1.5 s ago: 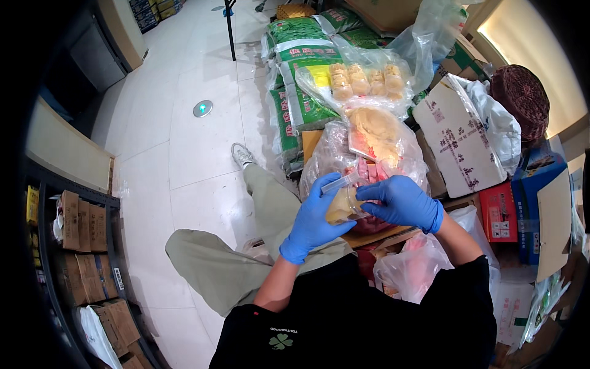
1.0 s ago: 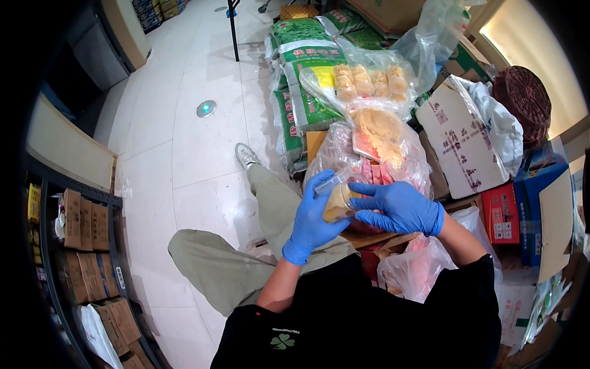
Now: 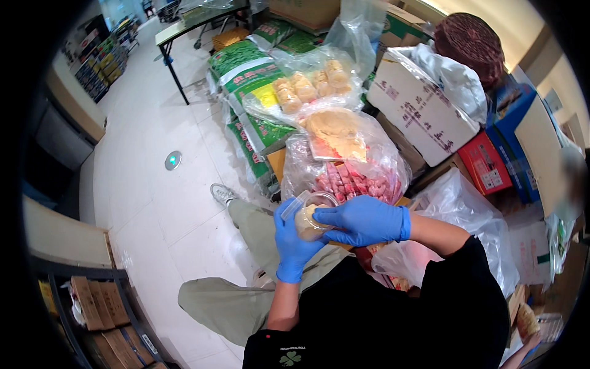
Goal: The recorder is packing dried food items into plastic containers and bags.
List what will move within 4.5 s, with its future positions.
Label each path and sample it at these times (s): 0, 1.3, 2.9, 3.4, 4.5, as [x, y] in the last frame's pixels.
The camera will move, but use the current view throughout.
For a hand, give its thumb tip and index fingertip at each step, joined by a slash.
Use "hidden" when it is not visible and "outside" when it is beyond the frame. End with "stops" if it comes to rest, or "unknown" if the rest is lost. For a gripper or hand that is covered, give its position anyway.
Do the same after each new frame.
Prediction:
clear plastic jar with lid: [313, 218] [357, 213] [331, 219] [326, 216] [347, 198]
left hand: [330, 226]/[302, 200] [366, 229]/[355, 198] [344, 227]/[325, 201] [338, 224]/[317, 199] [357, 208]/[335, 179]
right hand: [328, 236]/[322, 220] [399, 230]/[402, 210] [358, 153]/[351, 138] [364, 150]/[365, 148] [382, 174]/[377, 167]

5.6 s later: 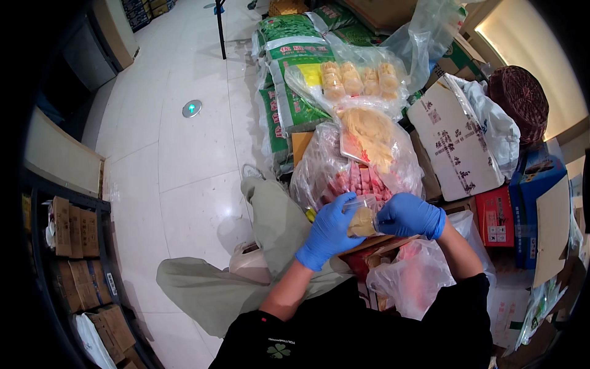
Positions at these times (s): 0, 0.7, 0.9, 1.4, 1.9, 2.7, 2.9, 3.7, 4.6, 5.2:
clear plastic jar with lid: [362, 220] [362, 220] [365, 222] [356, 219] [359, 218] [342, 206] [349, 205] [359, 209] [354, 219] [335, 224]
left hand: [363, 232]/[359, 200] [365, 233]/[361, 199] [367, 237]/[364, 201] [363, 230]/[356, 198] [363, 230]/[351, 195] [352, 220]/[337, 187] [356, 218]/[345, 186] [363, 224]/[356, 187] [361, 235]/[356, 194] [343, 236]/[335, 196]
right hand: [380, 225]/[386, 222] [380, 226]/[384, 222] [380, 227]/[380, 224] [367, 230]/[371, 225] [400, 193]/[394, 185] [382, 157]/[384, 148] [390, 158]/[392, 150] [404, 195]/[402, 187] [371, 227]/[366, 218] [358, 224]/[344, 215]

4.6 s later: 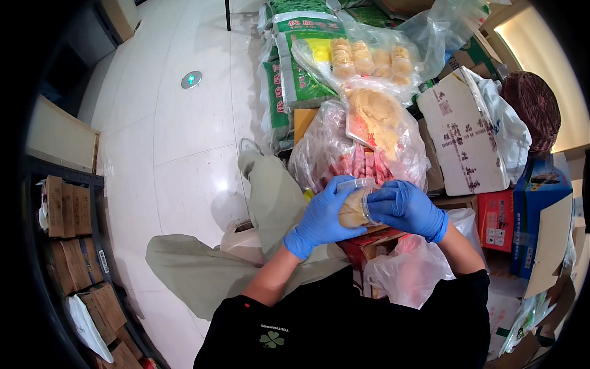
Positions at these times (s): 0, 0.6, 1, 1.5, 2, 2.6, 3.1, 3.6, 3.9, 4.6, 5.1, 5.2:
clear plastic jar with lid: [356, 208] [335, 213] [285, 217] [175, 247] [144, 316] outside outside outside outside outside outside outside
left hand: [362, 225]/[360, 181] [343, 226]/[338, 182] [298, 229]/[273, 184] [193, 257]/[151, 227] [160, 323]/[124, 306] [187, 368]/outside outside outside outside outside outside outside
right hand: [374, 218]/[369, 208] [360, 214]/[346, 203] [312, 212]/[291, 208] [188, 238]/[166, 236] [142, 313]/[131, 316] [169, 368]/outside outside outside outside outside outside outside

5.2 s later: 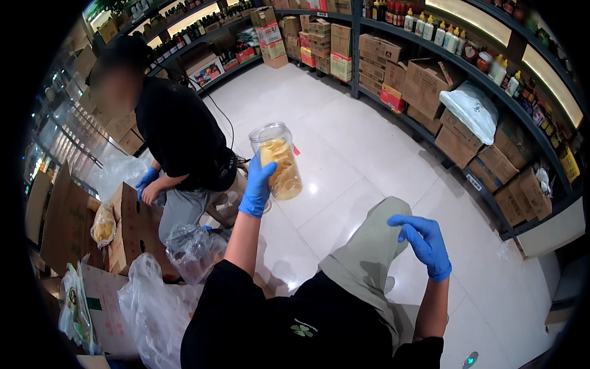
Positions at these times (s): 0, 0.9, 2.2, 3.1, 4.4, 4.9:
clear plastic jar with lid: [277, 162] [336, 203] [433, 229] [443, 366] outside outside
left hand: [273, 160]/[278, 143] [341, 218]/[339, 177] [417, 249]/[449, 209] [429, 365]/outside outside outside
right hand: [402, 225]/[393, 217] [347, 245]/[340, 204] [447, 277]/[462, 254] outside outside outside

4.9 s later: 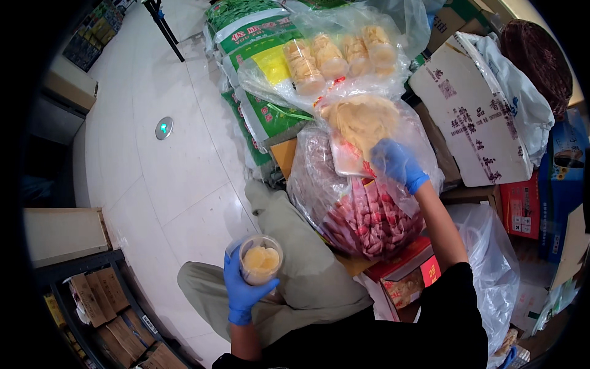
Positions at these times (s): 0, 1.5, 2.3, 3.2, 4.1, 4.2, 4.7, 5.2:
clear plastic jar with lid: [259, 260] [248, 255] [335, 286] [382, 296] [378, 290] stops
small dried yellow food slice: hidden hidden [491, 339] hidden hidden hidden outside outside
left hand: [276, 276]/[249, 242] [261, 271]/[239, 237] [341, 304]/[345, 263] [380, 308]/[393, 276] [377, 302]/[391, 270] stops
right hand: [378, 155]/[375, 149] [392, 155]/[390, 153] [488, 357]/[494, 342] outside outside outside outside outside

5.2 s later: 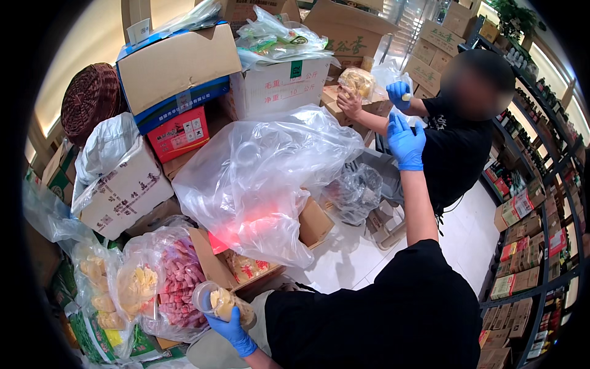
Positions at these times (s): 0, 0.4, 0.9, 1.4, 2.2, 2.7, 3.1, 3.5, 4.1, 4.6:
clear plastic jar with lid: [223, 304] [221, 308] [213, 332] [228, 367] outside outside outside outside [172, 342] [167, 314]
left hand: [232, 305]/[206, 292] [229, 308]/[206, 297] [216, 333]/[192, 325] outside outside outside outside outside [182, 334]/[158, 348] [177, 308]/[154, 317]
right hand: [417, 119]/[396, 109] [371, 149]/[345, 144] [213, 291]/[203, 297] outside outside [154, 260]/[148, 265] [151, 268]/[140, 258] [142, 256]/[139, 251] [146, 265]/[147, 262] [154, 284]/[146, 285]

